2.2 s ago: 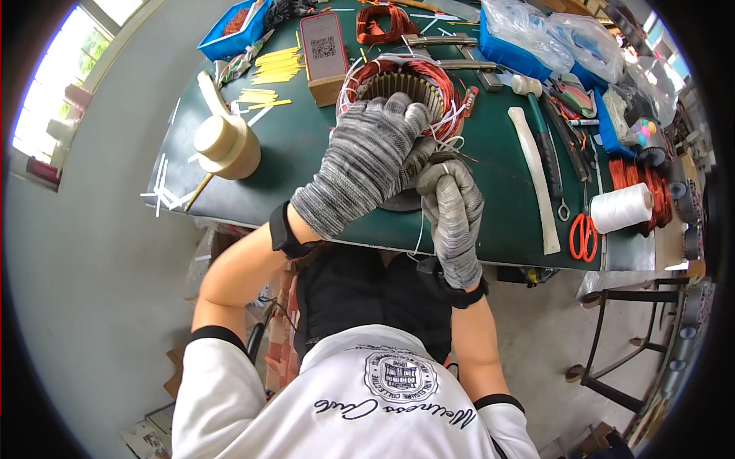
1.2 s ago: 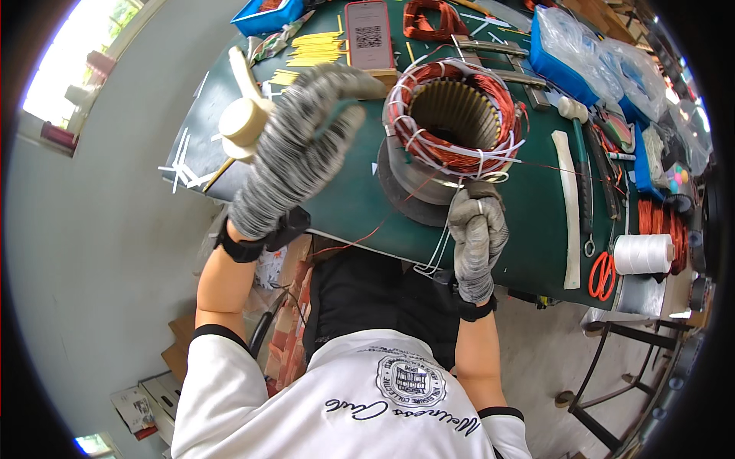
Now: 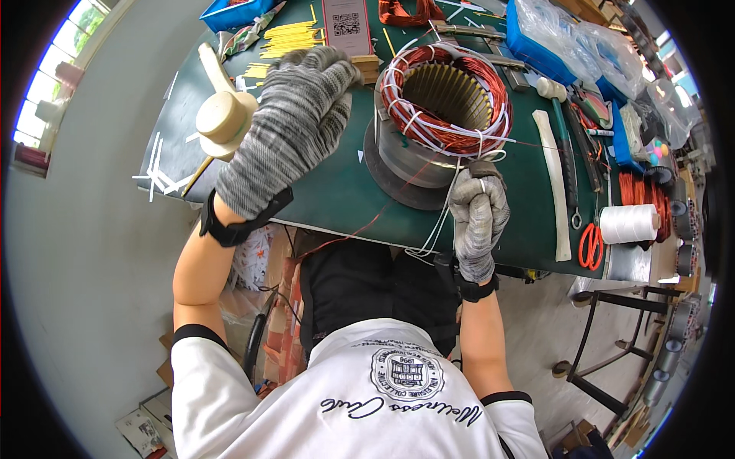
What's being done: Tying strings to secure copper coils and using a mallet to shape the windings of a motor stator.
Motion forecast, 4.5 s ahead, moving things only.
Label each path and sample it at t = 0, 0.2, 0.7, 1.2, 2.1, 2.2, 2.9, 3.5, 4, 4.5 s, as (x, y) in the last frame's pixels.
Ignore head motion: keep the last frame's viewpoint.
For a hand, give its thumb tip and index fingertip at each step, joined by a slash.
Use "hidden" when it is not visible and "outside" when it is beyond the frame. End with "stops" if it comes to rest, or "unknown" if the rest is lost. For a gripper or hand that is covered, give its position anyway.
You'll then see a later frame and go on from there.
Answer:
motor stator with copper windings: (442, 112) (442, 112) (442, 112) (442, 112) (449, 117) (448, 118) (454, 113) (448, 107) (444, 104) (463, 111)
white lacing string: (439, 224) (444, 227) (440, 226) (440, 224) (440, 223) (440, 224) (438, 228) (444, 229) (451, 227) (439, 241)
left hand: (338, 93)/(356, 77) (395, 121)/(430, 75) (368, 72)/(386, 38) (368, 108)/(396, 97) (378, 129)/(405, 106) (376, 130)/(402, 106) (471, 133)/(471, 113) (451, 149)/(458, 112) (454, 154)/(454, 133) (468, 150)/(489, 133)
right hand: (477, 197)/(454, 198) (477, 196)/(455, 199) (475, 196)/(451, 194) (469, 200)/(446, 201) (474, 193)/(453, 199) (475, 195)/(453, 200) (463, 188)/(444, 190) (479, 186)/(457, 192) (479, 195)/(449, 203) (465, 196)/(440, 202)

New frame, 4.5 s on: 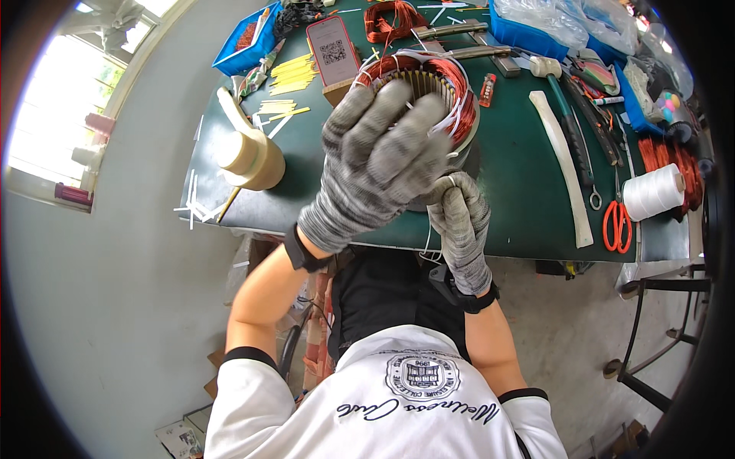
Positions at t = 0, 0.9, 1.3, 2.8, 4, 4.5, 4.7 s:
white lacing string: (430, 239) (445, 230) (454, 250) (546, 214) (455, 156) (508, 260) (470, 247)
left hand: (430, 144)/(442, 123) (410, 148)/(404, 119) (404, 144)/(407, 108) (429, 144)/(442, 116) (436, 165)/(434, 129) (423, 155)/(423, 127) (418, 151)/(420, 121)
right hand: (447, 191)/(427, 201) (561, 323)/(560, 309) (530, 363)/(526, 352) (567, 393)/(573, 393) (445, 192)/(441, 189) (571, 390)/(573, 386) (522, 338)/(522, 325)

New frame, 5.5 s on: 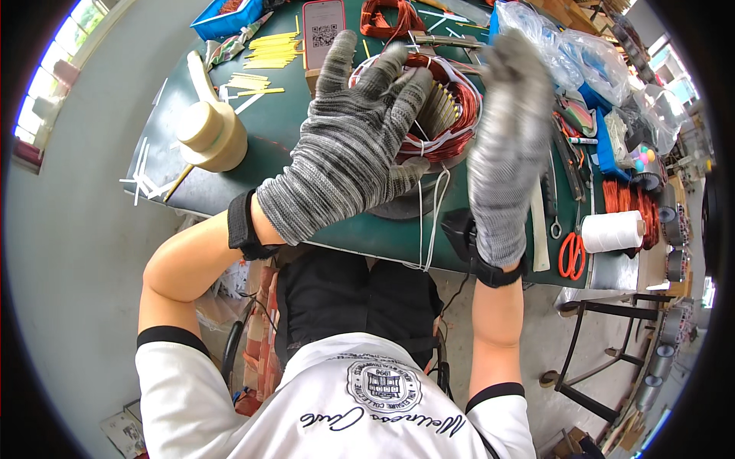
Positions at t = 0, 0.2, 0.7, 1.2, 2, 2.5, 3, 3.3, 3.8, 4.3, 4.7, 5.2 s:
white lacing string: (433, 224) (433, 224) (433, 224) (433, 224) (433, 224) (438, 266) (472, 245) (439, 237) (413, 259) (409, 228) (454, 260) (440, 233)
white-headed mallet with green handle: (550, 189) (550, 189) (537, 114) (576, 110) (488, 153) (513, 172) stops
left hand: (418, 160)/(427, 71) (404, 164)/(429, 118) (411, 168)/(421, 135) (446, 172)/(446, 142) (430, 161)/(454, 65) (421, 155)/(429, 132) (408, 162)/(423, 133) (419, 166)/(428, 139) (440, 180)/(436, 127) (426, 172)/(429, 137) (409, 155)/(420, 127) (405, 153)/(422, 118)
right hand: (501, 84)/(505, 42) (519, 185)/(524, 162) (540, 139)/(552, 114) (611, 200)/(598, 152) (501, 136)/(492, 95) (515, 203)/(507, 173) (535, 324)/(539, 314) (466, 171)/(470, 165) (469, 184)/(449, 164) (435, 202)/(422, 201) (512, 370)/(513, 368) (460, 199)/(483, 164)

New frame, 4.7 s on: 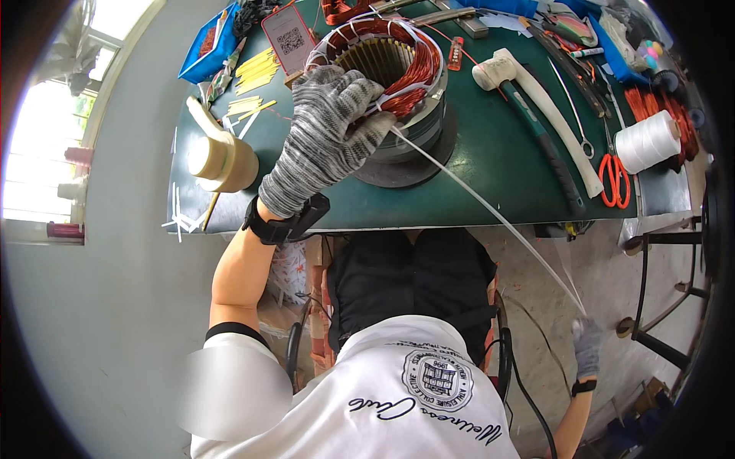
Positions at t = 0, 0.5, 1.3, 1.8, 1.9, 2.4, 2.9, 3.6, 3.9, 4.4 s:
white lacing string: (500, 218) (421, 186) (395, 182) (535, 186) (545, 174) (370, 160) (327, 197) (485, 219) (430, 188) (430, 188)
thin metal lacing needle: hidden (432, 130) (446, 101) (458, 105) (461, 106) (475, 111) hidden hidden hidden hidden
left hand: (383, 120)/(379, 90) (379, 120)/(382, 81) (390, 115)/(375, 47) (393, 128)/(397, 105) (395, 128)/(399, 106) (394, 122)/(400, 94) (396, 139)/(386, 101) (384, 126)/(379, 97) (367, 132)/(366, 101) (376, 128)/(380, 91)
right hand: (577, 326)/(579, 323) (450, 147)/(455, 101) (466, 117)/(457, 95) (609, 300)/(613, 291) (599, 291)/(595, 287) (462, 126)/(450, 126) (443, 131)/(417, 132) (567, 315)/(570, 311) (435, 102)/(450, 47) (472, 105)/(478, 81)

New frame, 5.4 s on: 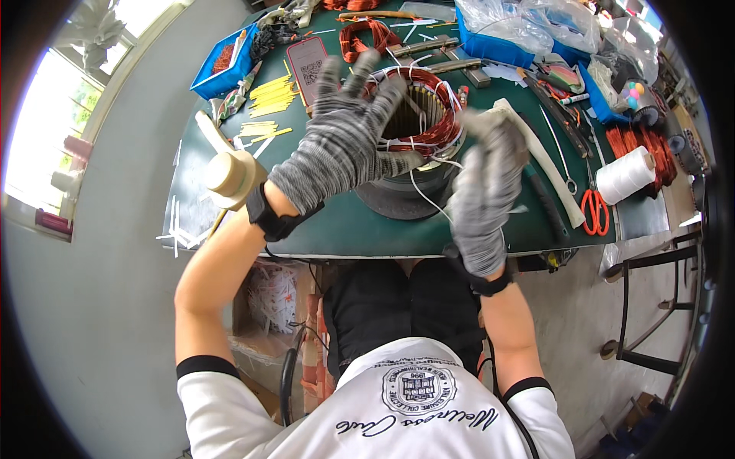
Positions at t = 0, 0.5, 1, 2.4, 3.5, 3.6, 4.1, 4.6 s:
white lacing string: (430, 197) (441, 173) (460, 241) (486, 207) (422, 215) (416, 216) (448, 176) (477, 182)
left hand: (402, 160)/(402, 93) (411, 158)/(420, 136) (406, 159)/(418, 153) (418, 169)/(422, 145) (400, 163)/(409, 116) (397, 160)/(405, 110) (428, 156)/(426, 129) (422, 156)/(420, 132)
right hand: (452, 152)/(453, 114) (468, 183)/(461, 164) (574, 303)/(571, 292) (407, 219)/(405, 208) (444, 166)/(452, 124) (448, 163)/(459, 123) (474, 181)/(471, 151) (512, 211)/(530, 168)

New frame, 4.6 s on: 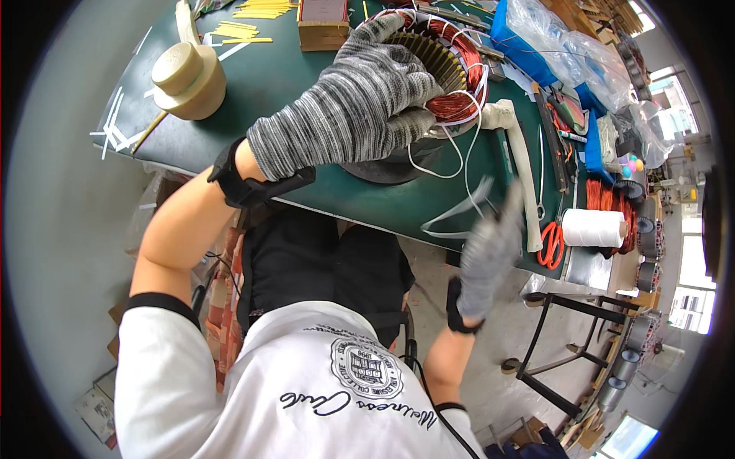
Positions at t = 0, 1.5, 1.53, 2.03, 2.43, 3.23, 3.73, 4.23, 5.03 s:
white lacing string: (465, 172) (423, 187) (415, 188) (350, 199) (369, 197) (378, 190) (392, 194) (401, 210) (416, 150)
thin metal lacing needle: hidden (526, 164) (523, 165) (475, 199) hidden hidden hidden hidden hidden
left hand: (424, 120)/(434, 94) (420, 129)/(428, 96) (424, 133)/(430, 98) (414, 153)/(431, 120) (415, 127)/(438, 93) (405, 160)/(453, 127) (412, 122)/(411, 100) (398, 109)/(410, 76) (414, 121)/(445, 39)
right hand: (486, 216)/(521, 183) (502, 168)/(477, 154) (496, 173)/(471, 158) (462, 184)/(427, 175) (440, 167)/(414, 163) (397, 182)/(387, 183) (444, 206)/(429, 180) (478, 244)/(487, 218) (501, 104)/(490, 78)

